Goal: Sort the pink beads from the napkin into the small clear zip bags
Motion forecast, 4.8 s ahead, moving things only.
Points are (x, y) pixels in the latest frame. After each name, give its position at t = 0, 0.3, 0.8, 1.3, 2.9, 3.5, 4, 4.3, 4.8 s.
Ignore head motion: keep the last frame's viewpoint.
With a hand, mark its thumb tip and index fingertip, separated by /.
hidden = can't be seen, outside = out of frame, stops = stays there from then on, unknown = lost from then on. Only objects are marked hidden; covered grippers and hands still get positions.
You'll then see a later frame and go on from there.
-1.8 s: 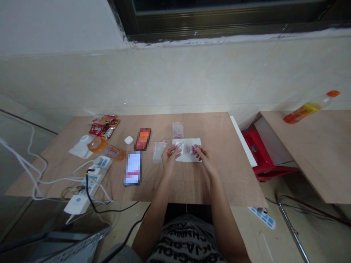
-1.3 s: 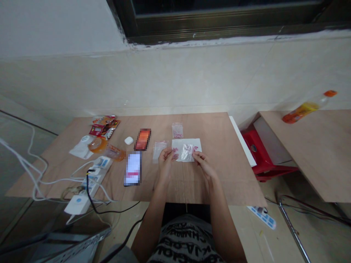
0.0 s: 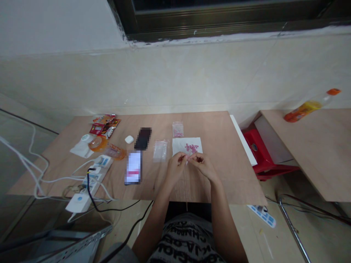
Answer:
small clear zip bag: (187, 159) (186, 158) (186, 158) (185, 154) (185, 159) (183, 160) (179, 152) (157, 142) (160, 149)
left hand: (188, 156)/(189, 160) (185, 156)/(187, 160) (185, 156)/(187, 160) (180, 155)/(182, 157) (182, 157)/(179, 153) (179, 159)/(176, 150) (169, 153)/(171, 149) (159, 152)/(155, 146) (161, 161)/(158, 154)
right hand: (188, 159)/(189, 163) (188, 158)/(190, 162) (188, 157)/(189, 161) (192, 155)/(192, 156) (189, 154)/(189, 154) (187, 154)/(184, 155) unknown

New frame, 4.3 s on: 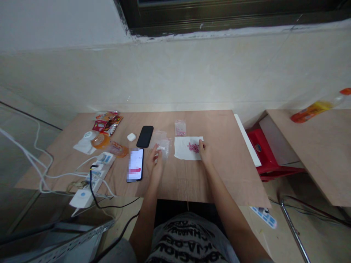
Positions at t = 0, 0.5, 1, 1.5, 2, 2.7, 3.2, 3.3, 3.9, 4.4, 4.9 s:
small clear zip bag: (160, 141) (162, 147) stops
small clear zip bag: (180, 129) (180, 129) (180, 129) (180, 129) (180, 129) (182, 131) (182, 128) (183, 128) (180, 135) (184, 152) (192, 157)
left hand: (161, 151)/(157, 145) (163, 160)/(160, 153) (165, 157)/(165, 152) (187, 140)/(185, 134) (187, 141)/(186, 134) (183, 137)/(184, 133) (181, 135)/(185, 134) (182, 135)/(186, 134) (172, 136)/(169, 133) (175, 148)/(172, 147) (192, 158)/(192, 159)
right hand: (200, 140)/(199, 149) (198, 141)/(200, 146) (197, 142)/(199, 145) (196, 142)/(199, 145) (195, 142)/(198, 145) (198, 141)/(199, 143) (198, 141)/(199, 143) (198, 141)/(199, 143) (198, 140)/(196, 145) (194, 157)/(192, 159) (190, 160)/(191, 162)

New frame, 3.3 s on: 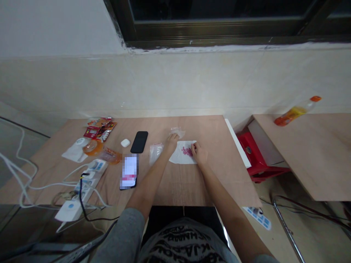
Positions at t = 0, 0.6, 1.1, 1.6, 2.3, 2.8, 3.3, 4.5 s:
small clear zip bag: (177, 133) (174, 140) (178, 156) (186, 160) (185, 166) (185, 166) (186, 163) (186, 161)
left hand: (176, 140)/(180, 139) (166, 140)/(163, 138) (169, 152)/(166, 152) (186, 162)/(186, 163) (185, 166)/(187, 171) (185, 164)/(187, 167) stops
right hand: (192, 145)/(193, 148) (191, 144)/(190, 149) (187, 160)/(186, 163) (184, 163)/(185, 166) (184, 169)/(184, 172) (186, 166)/(185, 170) (185, 164)/(186, 168) (186, 162)/(187, 167)

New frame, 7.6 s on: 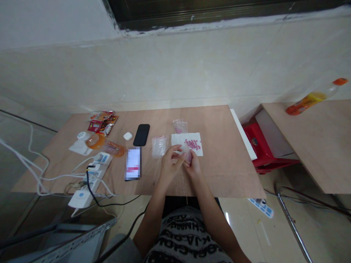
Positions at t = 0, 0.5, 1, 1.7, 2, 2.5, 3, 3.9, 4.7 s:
small clear zip bag: (185, 153) (183, 152) (158, 147) stops
left hand: (185, 154)/(182, 148) (179, 153)/(178, 147) (158, 148)/(157, 144) (162, 157)/(159, 150) (163, 158)/(158, 150) (166, 143)/(162, 135) (167, 142)/(164, 134) (167, 142)/(164, 134) (182, 137)/(184, 133)
right hand: (189, 149)/(188, 152) (189, 149)/(188, 154) (190, 136)/(193, 146) (189, 139)/(191, 141) (189, 139)/(192, 141) (189, 139)/(191, 141) (188, 139)/(190, 141) (203, 144)/(203, 140) (199, 142)/(197, 140)

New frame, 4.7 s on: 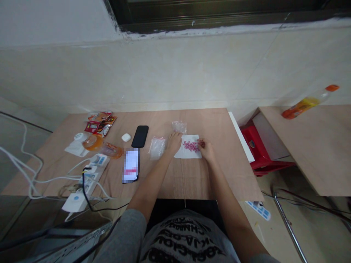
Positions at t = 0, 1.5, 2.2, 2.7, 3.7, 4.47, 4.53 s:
small clear zip bag: (179, 128) (182, 149) (180, 151) (179, 150) (179, 152) (181, 157) (181, 157)
left hand: (181, 139)/(183, 135) (175, 147)/(174, 149) (177, 150)/(172, 143) (176, 153)/(169, 141) (171, 150)/(174, 145) (181, 155)/(182, 156) (181, 154)/(182, 156)
right hand: (198, 145)/(196, 142) (191, 152)/(190, 153) (186, 151)/(186, 155) (187, 153)/(186, 154) (184, 156)/(184, 160) stops

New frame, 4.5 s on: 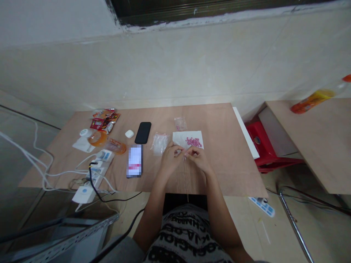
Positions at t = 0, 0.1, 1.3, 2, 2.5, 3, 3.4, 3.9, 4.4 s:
small clear zip bag: (183, 153) (183, 153) (179, 148) (178, 147) (160, 139) (159, 140) (159, 141) (160, 143) (162, 139)
left hand: (184, 151)/(185, 152) (183, 150)/(185, 152) (180, 148)/(181, 142) (177, 148)/(178, 140) (161, 146)/(155, 139) unknown

